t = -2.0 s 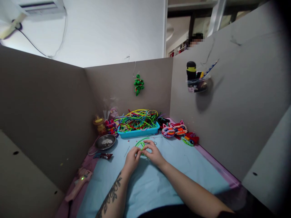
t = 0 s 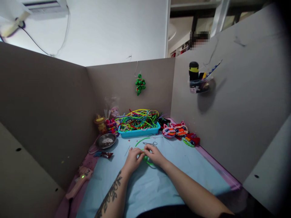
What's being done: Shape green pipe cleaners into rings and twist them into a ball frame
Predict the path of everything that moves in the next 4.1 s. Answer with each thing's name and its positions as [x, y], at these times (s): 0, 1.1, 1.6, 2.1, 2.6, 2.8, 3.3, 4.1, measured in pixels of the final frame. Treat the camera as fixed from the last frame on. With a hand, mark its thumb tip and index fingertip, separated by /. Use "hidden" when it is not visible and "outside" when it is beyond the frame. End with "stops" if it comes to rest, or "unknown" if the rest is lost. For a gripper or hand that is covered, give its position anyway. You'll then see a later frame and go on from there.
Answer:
green pipe cleaner ball frame: [146, 159] [143, 151] [146, 158] [146, 158] [144, 159] [144, 159] [143, 154] [145, 155]

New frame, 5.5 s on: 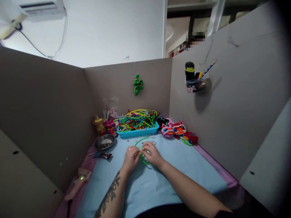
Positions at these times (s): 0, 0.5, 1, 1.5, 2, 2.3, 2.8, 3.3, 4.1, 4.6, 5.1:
green pipe cleaner ball frame: [144, 157] [143, 156] [138, 149] [142, 158] [141, 149] [140, 148] [140, 147] [141, 149] [140, 148] [140, 149] [138, 152]
left hand: [140, 153]/[141, 155] [140, 151]/[141, 153] [134, 149]/[133, 151] [139, 152]/[138, 155] [141, 155]/[142, 154] [141, 154]/[143, 155] [140, 154]/[143, 156] [140, 154]/[142, 156] [139, 155]/[142, 157] [139, 155]/[141, 156] [134, 148]/[134, 150]
right hand: [144, 150]/[142, 152] [144, 149]/[143, 151] [150, 142]/[147, 142] [144, 150]/[144, 153] [143, 153]/[141, 152] [143, 153]/[141, 153] [144, 153]/[141, 153] [143, 153]/[141, 153] [144, 155]/[140, 153] [143, 155]/[140, 153] [144, 147]/[143, 148]

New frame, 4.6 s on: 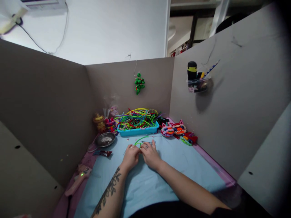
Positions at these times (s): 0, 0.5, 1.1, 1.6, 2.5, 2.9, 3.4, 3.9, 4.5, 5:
green pipe cleaner ball frame: [140, 147] [138, 151] [139, 148] [139, 148] [141, 154] [140, 154] [141, 155] [141, 154] [141, 154] [140, 150]
left hand: [139, 153]/[141, 155] [135, 146]/[135, 148] [135, 147]/[136, 147] [134, 148]/[133, 149] [140, 150]/[141, 149] [140, 153]/[142, 152] [141, 152]/[142, 153] [142, 152]/[143, 155] [140, 151]/[141, 154] [140, 152]/[141, 153]
right hand: [143, 153]/[140, 151] [144, 146]/[143, 147] [145, 146]/[146, 149] [148, 144]/[147, 143] [145, 151]/[141, 151] [142, 152]/[141, 152] stops

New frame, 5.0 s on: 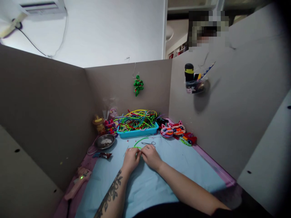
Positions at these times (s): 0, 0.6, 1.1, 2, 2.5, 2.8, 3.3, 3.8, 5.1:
green pipe cleaner ball frame: [140, 151] [139, 146] [140, 150] [140, 148] [139, 145] [140, 149] [137, 146] [139, 145] [140, 146]
left hand: [140, 153]/[141, 154] [140, 151]/[142, 152] [138, 150]/[140, 151] [139, 150]/[141, 152] [140, 150]/[142, 151] [139, 150]/[140, 150] [140, 151]/[143, 149] [139, 149]/[141, 148] [141, 151]/[142, 153]

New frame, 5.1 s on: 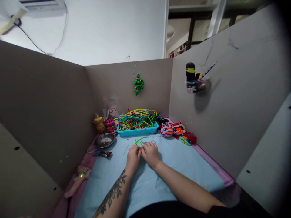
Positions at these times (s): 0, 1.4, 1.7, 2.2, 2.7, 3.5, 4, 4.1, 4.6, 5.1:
left hand: [141, 150]/[142, 151] [140, 151]/[142, 150] [139, 151]/[142, 151] [139, 149]/[140, 151] [140, 151]/[141, 152] [140, 150]/[141, 153] [140, 151]/[141, 152] [141, 150]/[142, 151] [141, 151]/[142, 153] [136, 146]/[136, 149]
right hand: [143, 148]/[143, 149] [144, 150]/[138, 149] [145, 151]/[140, 150] [143, 149]/[140, 149] [144, 150]/[141, 150] [143, 149]/[141, 148] [145, 148]/[142, 143] [145, 148]/[142, 145] [145, 148]/[143, 146] [148, 144]/[146, 141]

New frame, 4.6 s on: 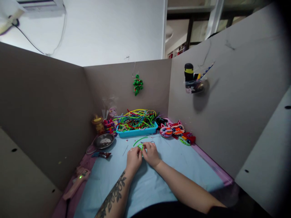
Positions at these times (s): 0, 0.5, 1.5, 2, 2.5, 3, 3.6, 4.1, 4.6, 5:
green pipe cleaner ball frame: [140, 147] [139, 151] [141, 153] [142, 154] [141, 152] [139, 149] [138, 150] [141, 148] stops
left hand: [140, 151]/[141, 154] [135, 146]/[135, 150] [140, 150]/[141, 149] [140, 151]/[141, 153] [136, 146]/[139, 146] [137, 147]/[136, 149] [136, 146]/[137, 149] [140, 149]/[142, 146] [140, 151]/[142, 150] [141, 152]/[142, 153]
right hand: [145, 149]/[142, 146] [148, 144]/[145, 141] [144, 150]/[141, 148] [143, 151]/[140, 151] [146, 146]/[146, 146] [149, 144]/[148, 142] [142, 152]/[139, 150] [142, 151]/[141, 152] [143, 149]/[143, 149] [144, 149]/[143, 149]

